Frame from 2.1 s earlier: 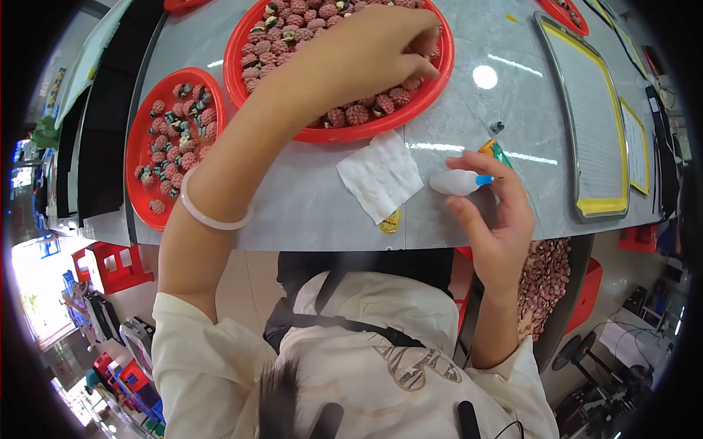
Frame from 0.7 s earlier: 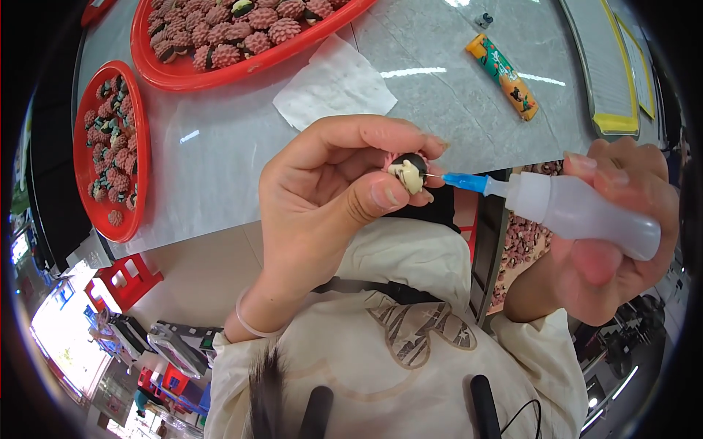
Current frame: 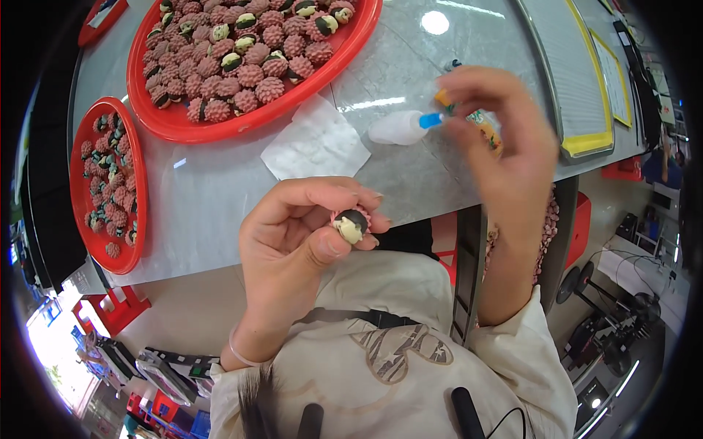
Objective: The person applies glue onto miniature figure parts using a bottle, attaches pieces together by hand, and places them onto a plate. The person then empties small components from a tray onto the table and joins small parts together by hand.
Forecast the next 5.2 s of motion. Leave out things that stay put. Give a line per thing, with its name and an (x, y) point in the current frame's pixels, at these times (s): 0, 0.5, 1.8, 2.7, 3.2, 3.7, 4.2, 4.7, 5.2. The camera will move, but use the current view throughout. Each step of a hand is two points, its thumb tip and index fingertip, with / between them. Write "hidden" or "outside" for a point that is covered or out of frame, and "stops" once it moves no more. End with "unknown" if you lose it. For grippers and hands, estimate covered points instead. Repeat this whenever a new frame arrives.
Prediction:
pink-capped figure head: (350, 225) (356, 233) (374, 254) hidden hidden hidden hidden hidden hidden
gray-green figure body with base: (453, 66) (539, 115) (394, 254) hidden hidden hidden hidden hidden hidden
left hand: (343, 245)/(343, 194) (350, 247)/(354, 194) (377, 292)/(354, 233) (126, 165)/(111, 124) (116, 176)/(98, 145) (118, 174)/(95, 147) (115, 159)/(105, 128) (114, 169)/(99, 137) (99, 190)/(90, 160)
right hand: (457, 118)/(460, 83) (543, 122)/(543, 87) (393, 250)/(416, 246) (469, 245)/(465, 198) (550, 178)/(548, 165) (563, 196)/(562, 187) (566, 225)/(566, 217) (603, 72)/(599, 72) outside

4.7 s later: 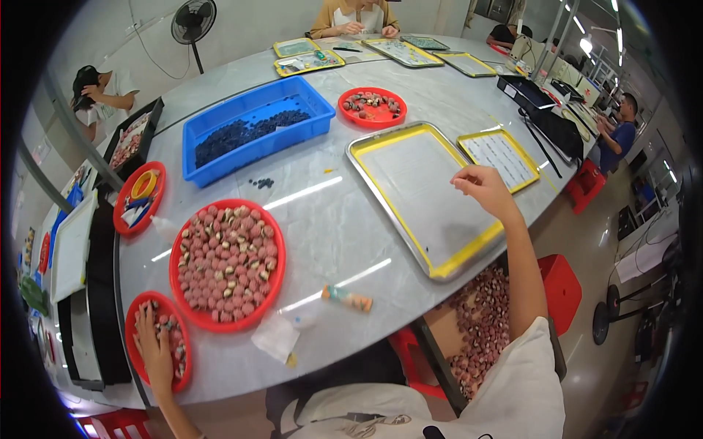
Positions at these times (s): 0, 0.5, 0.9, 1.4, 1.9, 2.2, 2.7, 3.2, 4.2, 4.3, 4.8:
metal tray with yellow tape: (402, 53) (402, 53) (402, 53) (404, 53) (426, 64) (442, 62) (472, 63) (480, 58) (477, 49) (474, 44) (418, 55)
bunch of gray-green figure parts: hidden (405, 57) (405, 57) (405, 57) (406, 53) (403, 51) (403, 85) (399, 148) (408, 152) (404, 152) (405, 165)
left hand: (164, 329)/(151, 307) (156, 338)/(147, 319) outside/(189, 438) outside outside/(191, 438) (238, 98)/(245, 110) (370, 84)/(392, 95) (388, 108)/(396, 111) (401, 118)/(409, 120) (398, 118)/(406, 121) (399, 132)/(404, 144)
right hand: (460, 183)/(460, 183) (444, 98)/(444, 101) (424, 75)/(423, 79) (427, 63)/(425, 71) (462, 88)/(462, 88) (499, 90)/(496, 91) (540, 96)/(535, 95) (543, 102)/(540, 101) (546, 90)/(544, 82) (547, 89)/(545, 83) (441, 78)/(443, 78)

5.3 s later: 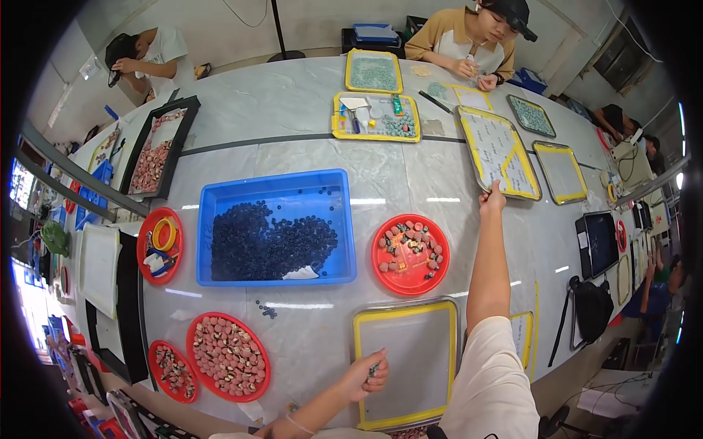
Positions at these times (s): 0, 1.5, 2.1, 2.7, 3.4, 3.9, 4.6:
bunch of gray-green figure parts: (372, 372) hidden hidden outside (287, 419) (308, 396) (310, 404)
left hand: (385, 351)/(378, 369) (339, 435)/(341, 428) outside outside (236, 322)/(237, 314) (262, 290)/(261, 286) (239, 380)/(238, 373)
right hand: (495, 181)/(492, 185) (349, 402)/(318, 397) (281, 438)/(264, 430) (270, 424)/(264, 430) (313, 387)/(320, 389) (314, 391)/(313, 388) (319, 391)/(315, 388)

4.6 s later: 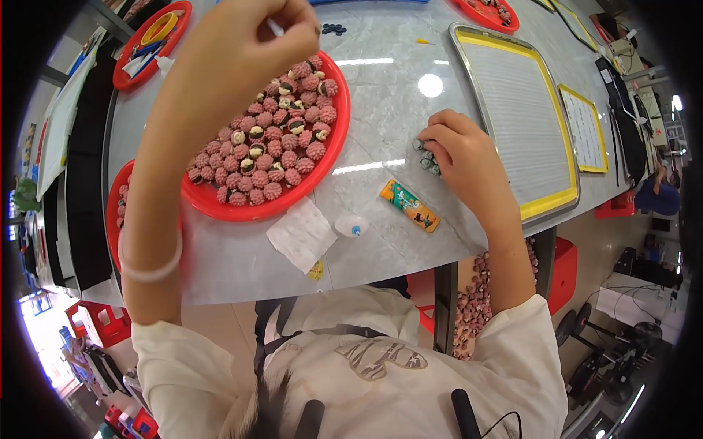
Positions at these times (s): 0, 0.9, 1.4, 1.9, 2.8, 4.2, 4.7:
gray-green figure body: hidden (449, 298) (419, 311) (416, 321) (458, 117) (436, 116) (436, 116)
small dark blue base: hidden (430, 275) (427, 278) (427, 292) hidden (438, 113) (438, 113)
gray-green figure body: hidden hidden hidden hidden hidden (472, 193) (405, 293)
small dark blue base: hidden hidden hidden hidden hidden (323, 310) (409, 274)
left hand: (307, 37)/(299, 41) (396, 309)/(389, 291) (394, 318)/(391, 293) (400, 328)/(390, 298) (277, 35)/(273, 34) (332, 304)/(317, 289) (380, 297)/(374, 278)
right hand: (435, 145)/(430, 136) (462, 317)/(464, 271) (414, 325)/(441, 315) (409, 329)/(428, 325) (462, 126)/(459, 111) (484, 203)/(482, 180) (404, 312)/(420, 293)

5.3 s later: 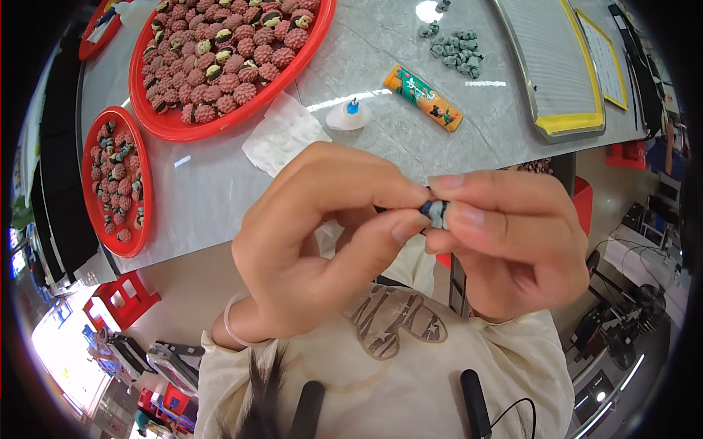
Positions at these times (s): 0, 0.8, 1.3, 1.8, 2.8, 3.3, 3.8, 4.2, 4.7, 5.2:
gray-green figure body: (438, 214) (462, 22) (454, 18) stops
small dark blue base: (425, 209) (450, 90) (458, 14) stops
gray-green figure body: hidden hidden hidden hidden (505, 107) (440, 209) (436, 219) (442, 221) (512, 66) (468, 18)
small dark blue base: hidden hidden hidden hidden (412, 232) (424, 206) (426, 218) (435, 216) (514, 62) (487, 35)
left hand: (415, 225)/(392, 188) outside outside outside (391, 247)/(389, 228) (398, 216)/(392, 192) (404, 218)/(403, 192) (424, 226)/(403, 186) (244, 169)/(212, 125) outside
right hand: (443, 215)/(465, 214) (474, 25)/(474, 17) (495, 33)/(493, 15) (446, 35)/(440, 30) (514, 129)/(503, 98) (441, 220)/(463, 195) (436, 234)/(459, 205) (430, 232)/(456, 207) (522, 74)/(512, 54) (482, 25)/(476, 12)

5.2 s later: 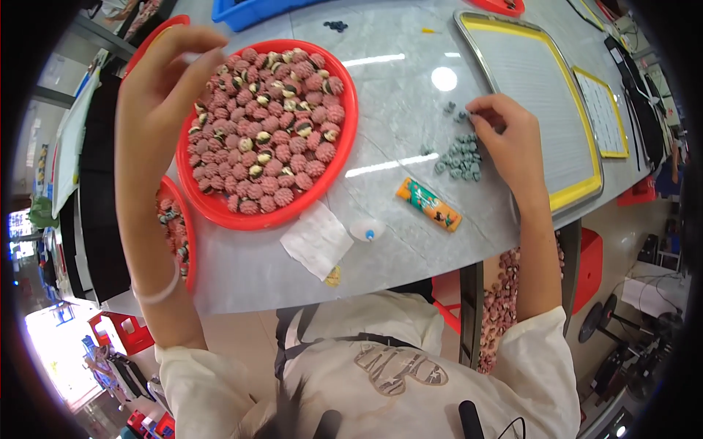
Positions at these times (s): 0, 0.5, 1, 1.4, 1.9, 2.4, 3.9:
small dark blue base: (484, 138) (469, 115) (469, 115) (469, 115) hidden hidden hidden
gray-green figure body: hidden hidden (475, 147) (490, 210) (419, 314) (422, 317) (457, 119)
small dark blue base: hidden hidden hidden (372, 323) (409, 309) (414, 320) hidden
left hand: (218, 58)/(223, 46) (320, 20)/(319, 16) (304, 12)/(298, 10) (369, 329)/(349, 299) (403, 321)/(391, 295) (414, 327)/(394, 311) (311, 14)/(308, 11)
right hand: (483, 119)/(478, 106) (488, 149)/(482, 135) (485, 155)/(487, 141) (503, 218)/(498, 197) (416, 327)/(440, 314) (418, 331)/(438, 316) (478, 133)/(471, 123)

